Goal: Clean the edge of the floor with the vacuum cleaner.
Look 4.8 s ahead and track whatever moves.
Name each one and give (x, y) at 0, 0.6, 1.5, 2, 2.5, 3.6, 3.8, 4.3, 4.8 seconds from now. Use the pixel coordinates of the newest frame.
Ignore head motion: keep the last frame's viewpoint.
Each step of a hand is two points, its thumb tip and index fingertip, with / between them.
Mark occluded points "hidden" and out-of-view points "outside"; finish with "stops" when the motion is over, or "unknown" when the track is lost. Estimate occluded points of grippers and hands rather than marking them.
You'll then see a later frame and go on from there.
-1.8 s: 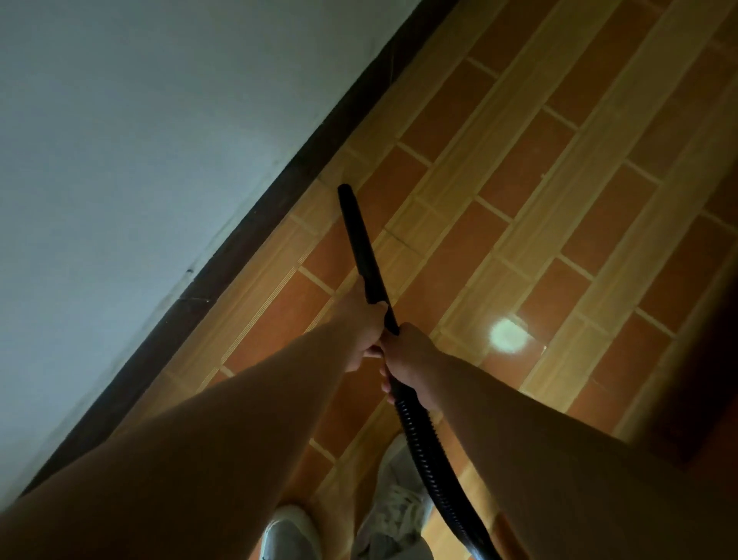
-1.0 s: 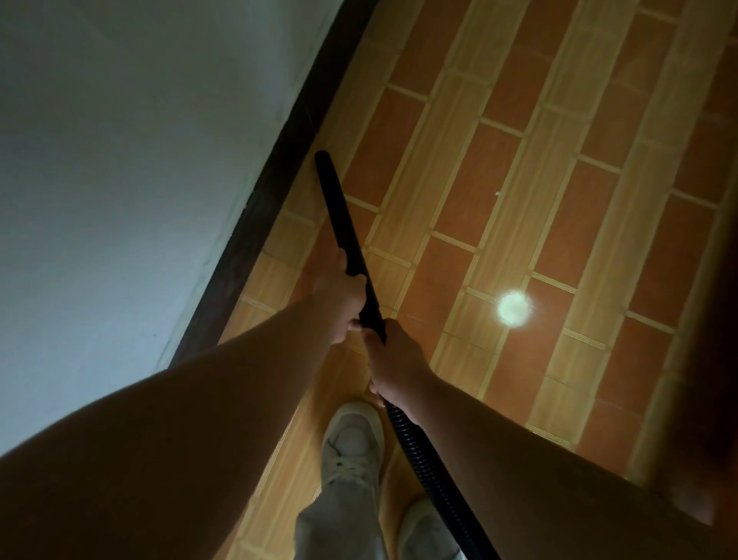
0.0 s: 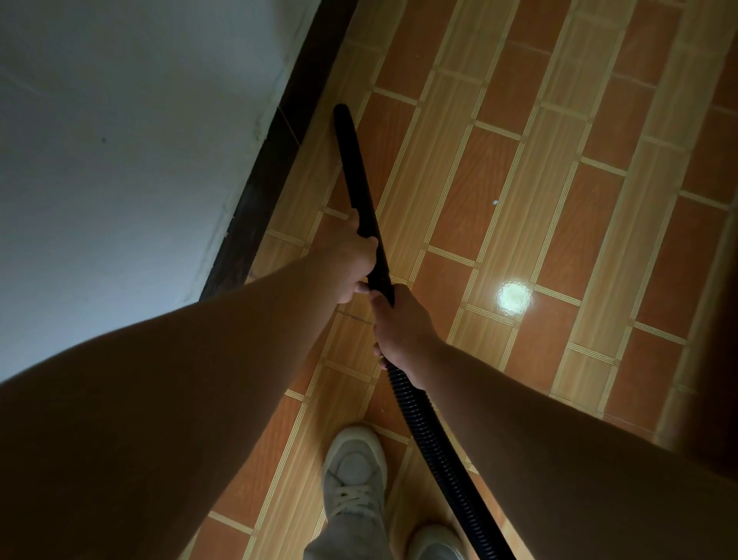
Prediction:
black vacuum hose with wand: (378, 275) (374, 298) (351, 466) outside outside outside outside outside outside
left hand: (374, 243)/(352, 213) (364, 269)/(341, 236) (332, 452)/(316, 414) unknown
right hand: (375, 291)/(373, 295) (371, 315)/(370, 318) (353, 505)/(355, 500) outside outside outside outside outside outside

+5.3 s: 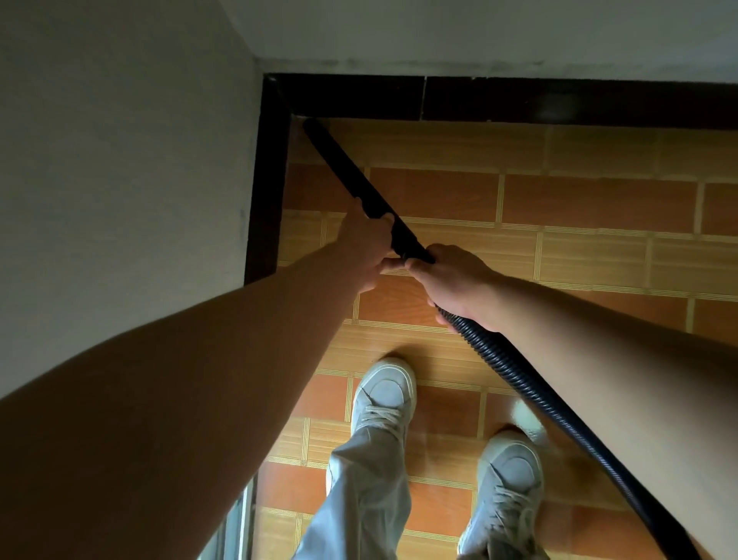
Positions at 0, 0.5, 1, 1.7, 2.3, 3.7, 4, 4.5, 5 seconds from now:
black vacuum hose with wand: (405, 240) (405, 293) (416, 370) (410, 442) (461, 480) hidden hidden hidden outside
left hand: (391, 225)/(376, 200) (388, 275)/(371, 249) (395, 351)/(367, 323) (392, 423)/(359, 390) (419, 460)/(381, 423) unknown
right hand: (411, 259)/(414, 270) (410, 311)/(415, 313) (423, 395)/(430, 399) (422, 476)/(418, 462) (495, 527)/(514, 510) unknown

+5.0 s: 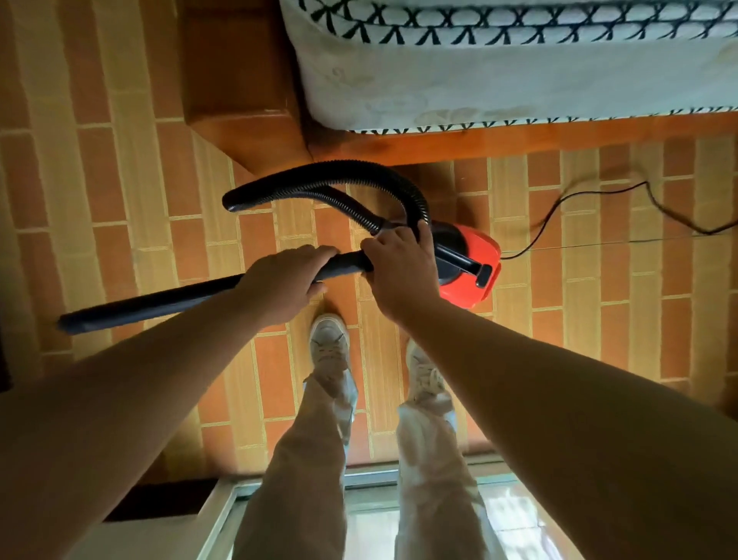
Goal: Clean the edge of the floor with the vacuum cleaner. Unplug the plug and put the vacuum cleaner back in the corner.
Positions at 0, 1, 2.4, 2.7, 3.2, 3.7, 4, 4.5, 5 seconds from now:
black vacuum hose with wand: (346, 263) (411, 281) (447, 254) (448, 254) (447, 255) (447, 255) (434, 259) (368, 260) (347, 264)
left hand: (326, 282)/(335, 249) (395, 319)/(396, 302) (437, 281)/(443, 226) (435, 282)/(442, 225) (436, 283)/(441, 226) (435, 281)/(440, 225) (437, 279)/(432, 228) (389, 271)/(374, 248) (351, 238)/(326, 226)
right hand: (364, 265)/(366, 252) (485, 313)/(484, 289) (477, 313)/(476, 304) (474, 312)/(475, 301) (469, 311)/(470, 291) (473, 315)/(471, 301) (460, 306)/(463, 291) (429, 306)/(428, 294) (396, 306)/(399, 291)

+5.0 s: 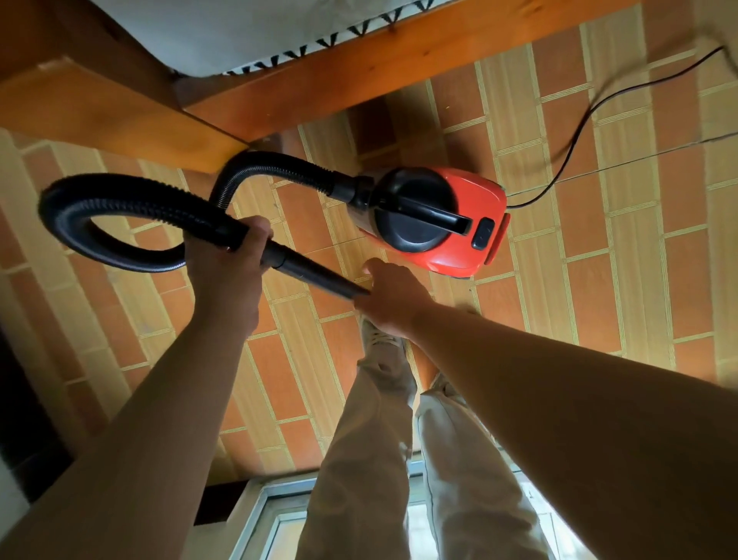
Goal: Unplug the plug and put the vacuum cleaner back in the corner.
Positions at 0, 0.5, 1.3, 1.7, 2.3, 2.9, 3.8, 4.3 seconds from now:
black vacuum hose with wand: (277, 256) (345, 262) (433, 266) (470, 281) (470, 297) (446, 292) (522, 298) (522, 298)
left hand: (265, 223)/(234, 213) (313, 243)/(320, 241) (433, 290)/(421, 278) (466, 308)/(455, 292) (466, 322)/(459, 301) (436, 308)/(436, 286) (558, 345)/(556, 313) unknown
right hand: (358, 297)/(364, 275) (370, 267)/(366, 246) (463, 255)/(456, 224) (484, 247)/(498, 254) (486, 281)/(491, 285) (465, 285)/(466, 283) (612, 332)/(605, 322) unknown

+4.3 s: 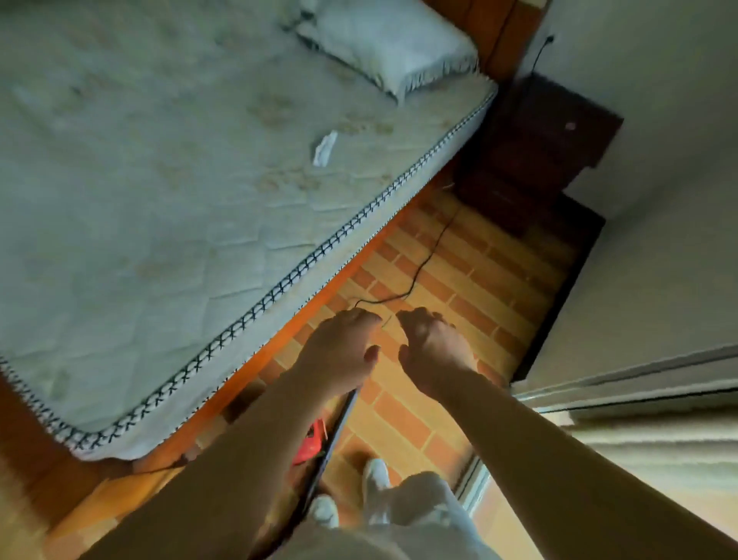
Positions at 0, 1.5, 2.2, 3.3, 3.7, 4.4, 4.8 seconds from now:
black power cord with plug: (417, 272) (417, 272) (417, 272) (417, 272) (546, 44) (545, 43) (535, 46)
left hand: (377, 343)/(378, 315) (543, 118)/(545, 109) (551, 57)/(549, 51) (546, 53)/(540, 53) (531, 57)/(526, 57) (526, 57)/(521, 56) (532, 50)/(519, 55)
right hand: (409, 344)/(401, 322) (586, 125)/(586, 114) (581, 59)/(581, 53) (558, 44)/(558, 54) (544, 43)/(541, 54) (543, 43)/(539, 54) (532, 48)/(533, 56)

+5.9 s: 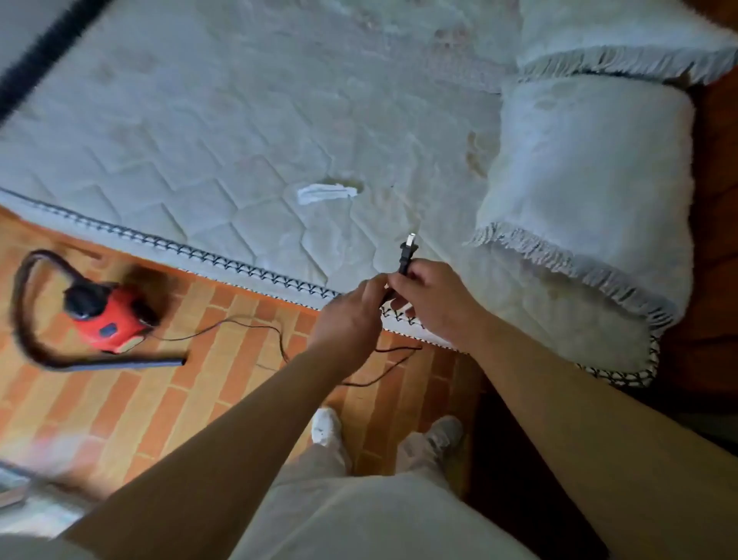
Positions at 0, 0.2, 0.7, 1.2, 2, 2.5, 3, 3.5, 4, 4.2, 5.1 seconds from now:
black power cord with plug: (406, 256) (304, 238) (188, 243) (189, 322) (268, 345) (280, 360) (272, 370) (267, 373) (238, 353) (215, 346) (163, 310)
left hand: (370, 309)/(383, 277) (253, 309)/(261, 279) (144, 304)/(145, 301) (123, 361)/(115, 340) (241, 385)/(244, 370) (260, 393)/(257, 381) (265, 401)/(267, 390) (260, 401)/(264, 389) (213, 395)/(215, 385) (183, 387)/(183, 372) (117, 342)/(117, 334)
right hand: (392, 276)/(389, 286) (256, 265)/(259, 276) (112, 256)/(123, 270) (108, 304)/(119, 313) (264, 350)/(268, 354) (272, 360)/(276, 365) (267, 380)/(267, 377) (252, 381)/(256, 383) (214, 362)/(217, 364) (189, 355)/(193, 357) (131, 311)/(136, 314)

